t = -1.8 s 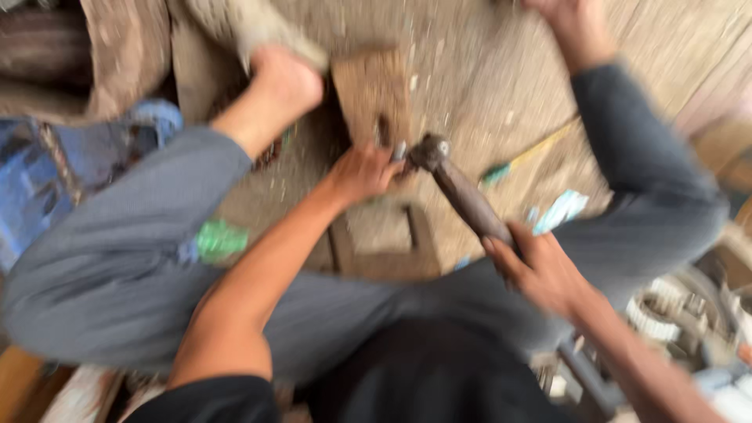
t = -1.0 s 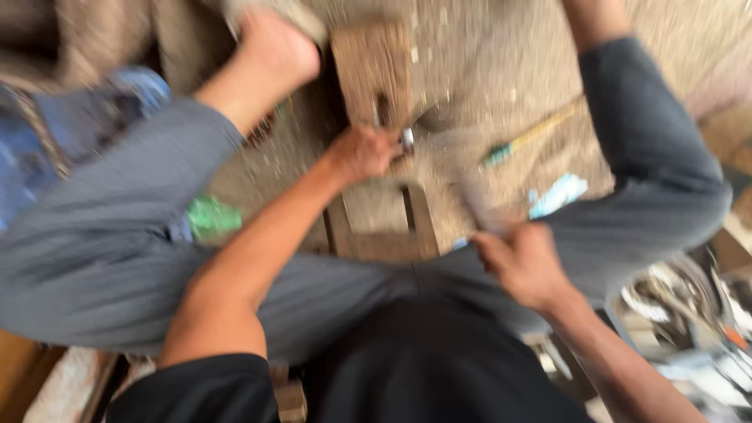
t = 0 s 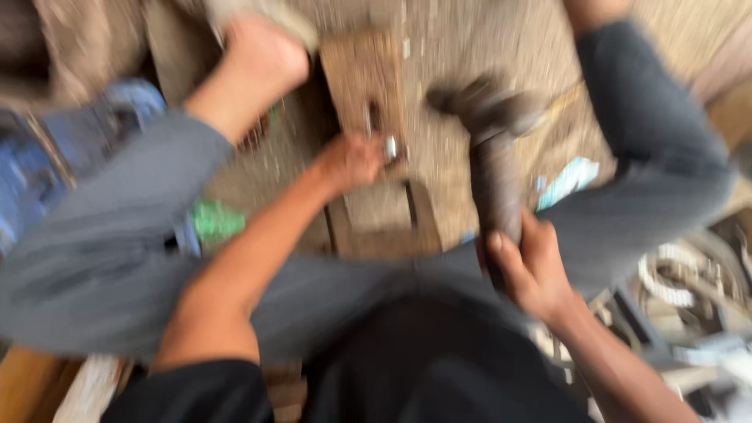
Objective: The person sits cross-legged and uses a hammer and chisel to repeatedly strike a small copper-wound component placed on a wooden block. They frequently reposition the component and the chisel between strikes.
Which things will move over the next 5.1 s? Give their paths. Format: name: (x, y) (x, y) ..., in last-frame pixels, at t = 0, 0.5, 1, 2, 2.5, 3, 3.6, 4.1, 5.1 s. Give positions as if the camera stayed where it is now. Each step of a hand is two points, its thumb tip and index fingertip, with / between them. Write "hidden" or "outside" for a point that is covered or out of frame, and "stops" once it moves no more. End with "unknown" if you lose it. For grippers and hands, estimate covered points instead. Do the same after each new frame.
ball-peen hammer with wooden handle: (496, 176) (453, 191) (440, 196) (598, 222) (600, 213) (604, 208) (617, 210) (596, 200) (492, 164)
blue-handled chisel: (389, 148) (385, 146) (380, 151) (353, 145) (358, 120) hidden hidden (402, 153) (383, 135)
copper-wound stator: (396, 156) (396, 156) (396, 156) (396, 156) (396, 156) (383, 170) hidden hidden (379, 168)
left hand: (384, 167)/(390, 158) (383, 159)/(374, 154) (381, 158)/(379, 148) (367, 105)/(357, 106) (369, 111)/(347, 99) (353, 151)/(346, 153) (375, 161)/(372, 168) (396, 147)/(394, 149) (389, 137)/(374, 137)
right hand: (475, 231)/(480, 241) (460, 239)/(472, 242) (466, 230)/(476, 243) (598, 254)/(568, 259) (604, 243)/(571, 250) (614, 235)/(579, 252) (630, 234)/(595, 257) (594, 230)/(573, 242) (496, 217)/(493, 227)

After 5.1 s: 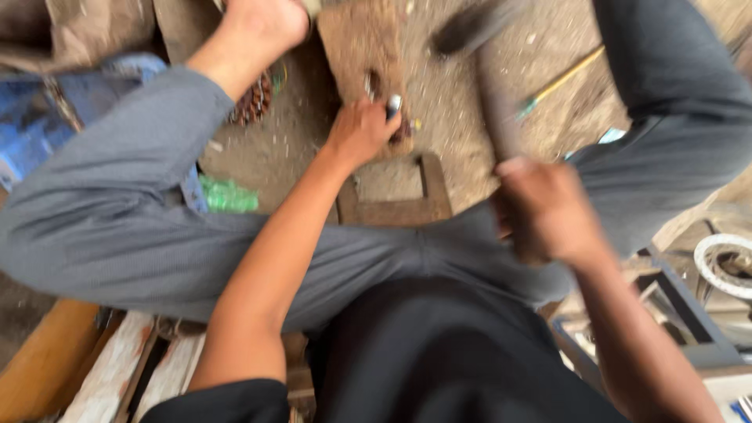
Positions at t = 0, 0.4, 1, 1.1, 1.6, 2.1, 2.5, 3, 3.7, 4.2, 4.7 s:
ball-peen hammer with wooden handle: (501, 118) (628, 166) (614, 159) (611, 158) (444, 123) (373, 113) (400, 131) (564, 130) (475, 23) (453, 40) (453, 40)
blue-handled chisel: (392, 108) (344, 68) (374, 96) (377, 99) (375, 115) (396, 126) (393, 128) (388, 95) (330, 82) (331, 128) (336, 123)
copper-wound stator: (399, 129) (399, 129) (399, 129) (399, 129) (399, 129) (399, 129) (399, 129) (399, 129) (399, 129) (372, 132) (381, 121)
left hand: (398, 109)/(383, 112) (359, 55)/(361, 69) (381, 118)/(376, 109) (384, 120)/(373, 109) (386, 133)/(399, 120) (396, 136)/(392, 126) (392, 135)/(391, 129) (396, 114)/(382, 98) (331, 92)/(330, 92) (360, 121)/(357, 130) (367, 114)/(344, 119)
right hand: (507, 175)/(505, 190) (644, 203)/(605, 216) (661, 190)/(616, 214) (663, 188)/(617, 213) (544, 185)/(543, 197) (480, 201)/(490, 203) (493, 179)/(509, 195) (599, 184)/(579, 201) (487, 88)/(499, 84) (393, 142)/(393, 122) (401, 127)/(399, 111)

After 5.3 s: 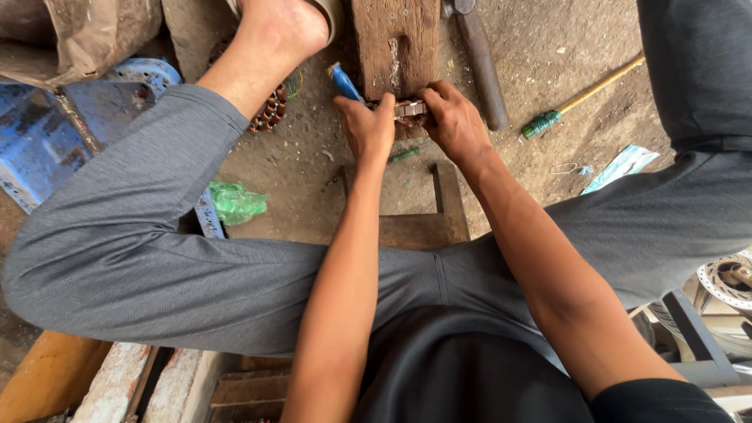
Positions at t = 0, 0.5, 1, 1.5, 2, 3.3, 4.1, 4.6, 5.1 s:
blue-handled chisel: (349, 88) (331, 80) (440, 106) (476, 94) (468, 103) hidden hidden hidden (408, 138)
copper-wound stator: (407, 113) (404, 99) (404, 99) (404, 99) (395, 88) (392, 106) (401, 107) (405, 117) (409, 118)
left hand: (386, 90)/(348, 95) (351, 81)/(334, 88) (406, 111)/(425, 97) (413, 95)/(426, 70) (376, 87)/(375, 36) (370, 93)/(390, 75) (418, 85)/(409, 65) (395, 109)/(392, 114) (394, 142)/(420, 113)
right hand: (423, 118)/(418, 93) (427, 125)/(424, 74) (472, 92)/(463, 91) (498, 116)/(495, 86) (481, 108)/(473, 93) (414, 95)/(409, 93) unknown

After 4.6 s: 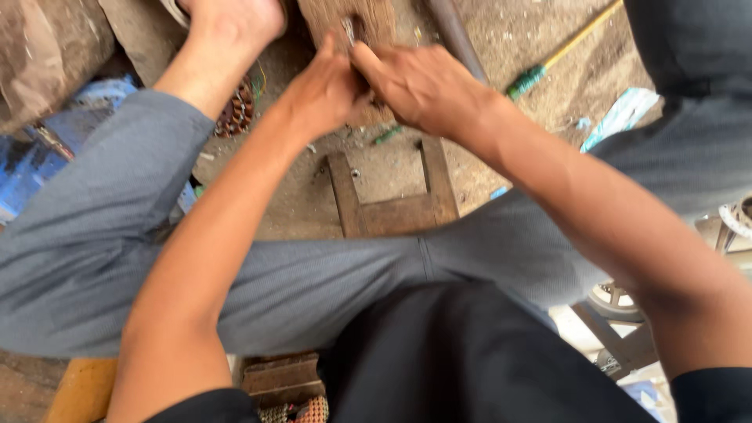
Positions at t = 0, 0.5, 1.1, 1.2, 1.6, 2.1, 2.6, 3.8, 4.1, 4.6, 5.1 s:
ball-peen hammer with wooden handle: (454, 35) (442, 21) (482, 104) (566, 84) (451, 109) (441, 126) (557, 107) (499, 87) (482, 81) stops
blue-handled chisel: hidden (384, 116) (392, 83) (389, 83) (381, 94) (380, 101) (381, 84) (283, 61) (377, 93) (433, 93) (401, 140)
left hand: (366, 87)/(364, 93) (370, 122)/(392, 88) (383, 94)/(396, 72) (388, 97)/(392, 79) (385, 107)/(390, 93) (387, 114)/(395, 101) (389, 95)/(377, 94) (283, 50)/(280, 40) (365, 99)/(363, 98) (321, 86)/(328, 42) (335, 118)/(334, 99)
right hand: (385, 89)/(382, 64) (432, 51)/(466, 25) (503, 163)/(521, 137) (509, 157)/(523, 146) (493, 155)/(516, 141) (470, 166)/(492, 155) (543, 157)/(549, 163) unknown

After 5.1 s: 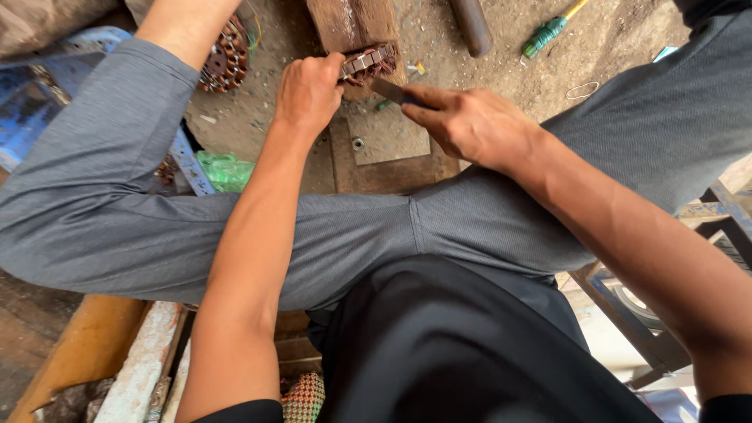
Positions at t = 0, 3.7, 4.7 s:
ball-peen hammer with wooden handle: (470, 21) outside (429, 15)
blue-handled chisel: (402, 96) (341, 26) (357, 20)
copper-wound stator: (367, 65) (353, 51) (353, 51)
left hand: (339, 84)/(338, 63) (354, 34)/(344, 4) (370, 26)/(359, 7)
right hand: (436, 122)/(408, 107) outside (445, 74)/(446, 55)

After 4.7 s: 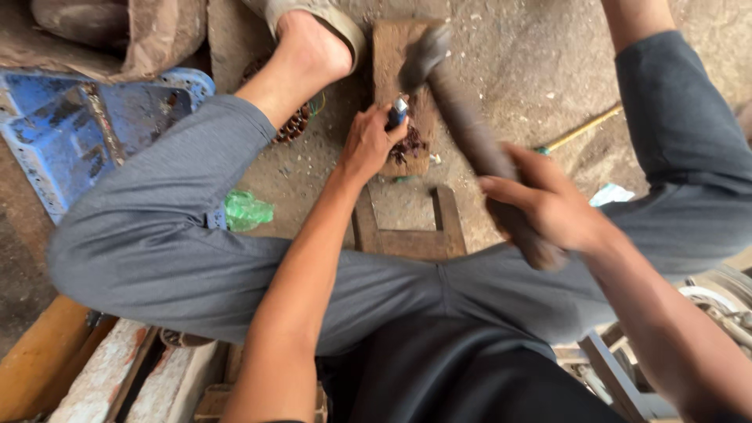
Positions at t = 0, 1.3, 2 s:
ball-peen hammer with wooden handle: (476, 141) (495, 100) (495, 100)
blue-handled chisel: (397, 115) (347, 101) (397, 125)
copper-wound stator: (407, 143) (382, 126) (403, 135)
left hand: (407, 122)/(400, 105) (359, 110)/(356, 101) (394, 127)/(395, 117)
right hand: (484, 186)/(480, 170) (420, 116)/(405, 73) (413, 142)/(416, 123)

